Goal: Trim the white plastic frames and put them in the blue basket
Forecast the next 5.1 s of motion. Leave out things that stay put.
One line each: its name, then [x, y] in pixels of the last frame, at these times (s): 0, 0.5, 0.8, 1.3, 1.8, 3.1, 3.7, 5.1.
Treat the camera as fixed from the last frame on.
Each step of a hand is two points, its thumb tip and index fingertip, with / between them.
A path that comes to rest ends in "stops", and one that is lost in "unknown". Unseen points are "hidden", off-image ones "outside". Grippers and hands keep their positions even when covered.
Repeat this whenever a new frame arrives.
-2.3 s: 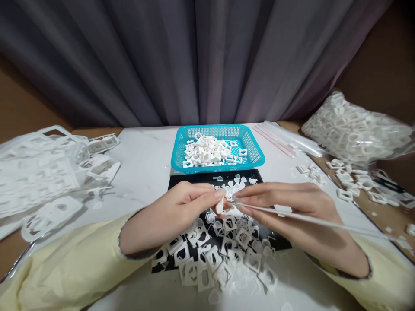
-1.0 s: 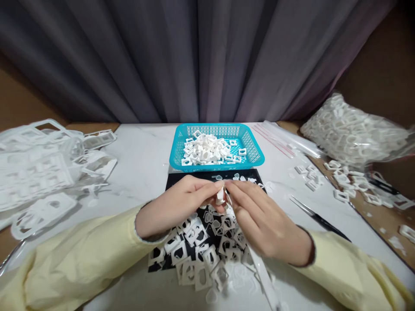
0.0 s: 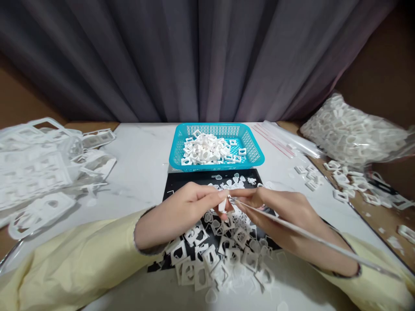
long white-wrapped blade: [308, 235] [310, 214] [322, 216] [326, 217] [342, 197] [289, 175] [297, 197] [264, 192]
small white plastic frame: [223, 205] [230, 197] [233, 191] [230, 194] hidden hidden hidden hidden
small white plastic frame: hidden hidden hidden hidden hidden [235, 184] [233, 198] hidden
left hand: [231, 190]/[232, 221] [237, 208]/[238, 215] [236, 196]/[229, 195] [232, 202]/[221, 202] [211, 167]/[208, 132] [221, 180]/[216, 188] [234, 201]/[230, 198] [213, 193]/[201, 204]
right hand: [246, 209]/[247, 219] [249, 204]/[255, 215] [254, 201]/[260, 213] [254, 204]/[265, 221] [268, 178]/[273, 187] [252, 189]/[263, 196] [250, 207]/[259, 217] [256, 188]/[257, 193]

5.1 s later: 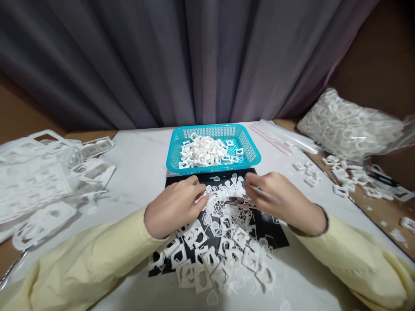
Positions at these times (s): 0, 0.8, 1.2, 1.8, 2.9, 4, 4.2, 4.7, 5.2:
long white-wrapped blade: [259, 192] [249, 223] [268, 212] [309, 234] [311, 234] [289, 237] [288, 237] [269, 214] [256, 224]
small white plastic frame: hidden hidden [205, 181] [206, 186] [208, 187] [205, 189] [205, 190] [203, 187] [206, 197]
pink craft knife: [241, 201] [240, 199] [243, 195] [243, 196] [244, 195] [243, 193] [242, 193] [250, 193] hidden
left hand: [209, 195]/[197, 207] [212, 187]/[202, 207] [209, 171]/[215, 194] [203, 183]/[229, 186] [206, 185]/[231, 188] [207, 179]/[224, 206] [208, 179]/[223, 206] [210, 169]/[207, 207] [217, 180]/[218, 214]
right hand: [251, 188]/[252, 193] [243, 205]/[242, 202] [257, 185]/[246, 189] [241, 204]/[238, 201] [245, 203]/[242, 201] [250, 205]/[245, 193] [250, 203]/[244, 193] [250, 197]/[256, 201] [234, 206]/[239, 200]

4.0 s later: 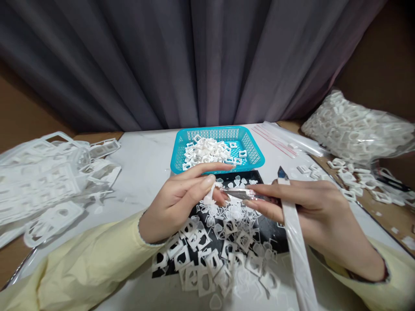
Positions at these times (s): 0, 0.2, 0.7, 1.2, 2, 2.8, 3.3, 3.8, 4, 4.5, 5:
long white-wrapped blade: [296, 242] [295, 242] [274, 218] [260, 227] [301, 260] [307, 227] [301, 247] [269, 256] [261, 260] [251, 263] [328, 217]
small white plastic frame: [210, 191] [210, 192] [208, 189] [211, 199] [215, 210] [217, 209] [219, 209] [219, 208] [219, 206] [220, 204] [223, 215]
pink craft knife: [248, 195] [246, 195] [254, 196] hidden hidden hidden hidden hidden hidden hidden [250, 210]
left hand: [213, 181]/[229, 208] [213, 181]/[228, 209] [215, 171]/[213, 209] [222, 182]/[223, 216] [230, 197]/[226, 230] [223, 192]/[228, 221] [224, 194]/[220, 223] [224, 193]/[224, 222] [225, 190]/[223, 218] [226, 187]/[224, 214] [227, 197]/[235, 229]
right hand: [255, 208]/[250, 195] [255, 206]/[249, 196] [255, 200]/[260, 204] [238, 209]/[243, 202] [252, 211]/[235, 198] [251, 223]/[258, 225] [243, 222]/[241, 224] [248, 219]/[227, 220] [240, 223]/[224, 218] [240, 228]/[238, 234] [257, 203]/[276, 215]

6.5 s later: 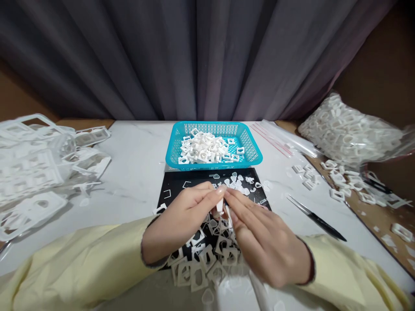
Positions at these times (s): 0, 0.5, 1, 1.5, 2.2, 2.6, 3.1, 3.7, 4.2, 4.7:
long white-wrapped blade: [252, 272] [252, 227] [325, 218] [315, 205] [328, 224] [334, 236] [332, 254] [314, 262] [282, 260] [331, 255]
small white plastic frame: [220, 205] [226, 227] [216, 218] [222, 215] [229, 199] [231, 201] [229, 204] stops
left hand: [225, 190]/[218, 216] [236, 203]/[227, 242] [229, 198]/[230, 236] [223, 179]/[240, 235] [234, 202]/[223, 204] [235, 203]/[230, 203] [236, 207]/[234, 204] [237, 210]/[234, 211] stops
right hand: [246, 234]/[230, 229] [240, 196]/[234, 202] [257, 209]/[281, 222] [249, 211]/[286, 222] [247, 211]/[273, 227] [257, 216]/[284, 237] [257, 226]/[275, 247] [263, 230]/[270, 253] [259, 228]/[254, 243] [257, 227]/[282, 245]

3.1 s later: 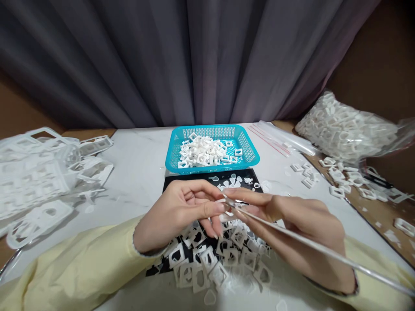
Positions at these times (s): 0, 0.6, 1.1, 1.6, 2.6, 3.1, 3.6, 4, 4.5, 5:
long white-wrapped blade: [314, 245] [299, 254] [273, 255] [313, 246] [333, 209] [328, 205] [323, 201] [279, 229] [268, 259] [284, 250]
small white plastic frame: [160, 215] [160, 215] [160, 215] [160, 215] [160, 215] [160, 215] [167, 213] [212, 213] [218, 219] [213, 222]
left hand: [230, 207]/[227, 204] [231, 209]/[227, 210] [231, 207]/[226, 209] [230, 208]/[226, 208] [198, 154]/[196, 173] [184, 175]/[159, 189] [175, 216]/[171, 215] [215, 224]/[205, 212] [223, 209]/[210, 225] [216, 205]/[211, 227]
right hand: [248, 223]/[264, 241] [254, 227]/[259, 247] [252, 226]/[247, 240] [249, 225]/[270, 240] [270, 187]/[286, 203] unknown

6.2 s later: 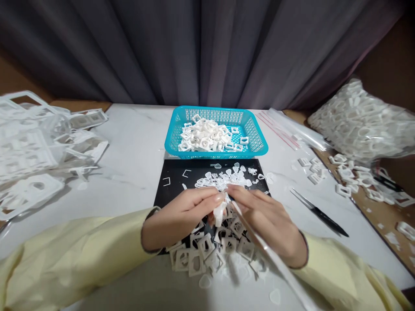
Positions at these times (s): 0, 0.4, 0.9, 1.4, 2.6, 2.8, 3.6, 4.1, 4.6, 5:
long white-wrapped blade: [269, 252] [313, 248] [285, 256] [243, 264] [305, 248] [301, 256] [245, 265] [303, 242] [300, 244] [291, 236]
right hand: [248, 214]/[239, 224] [248, 219]/[257, 237] [248, 230]/[246, 238] [246, 234]/[225, 223] [245, 218]/[253, 233] [243, 218]/[247, 233] [241, 225]/[229, 223] [245, 214]/[254, 227] [241, 219]/[248, 229] [239, 214]/[250, 225]

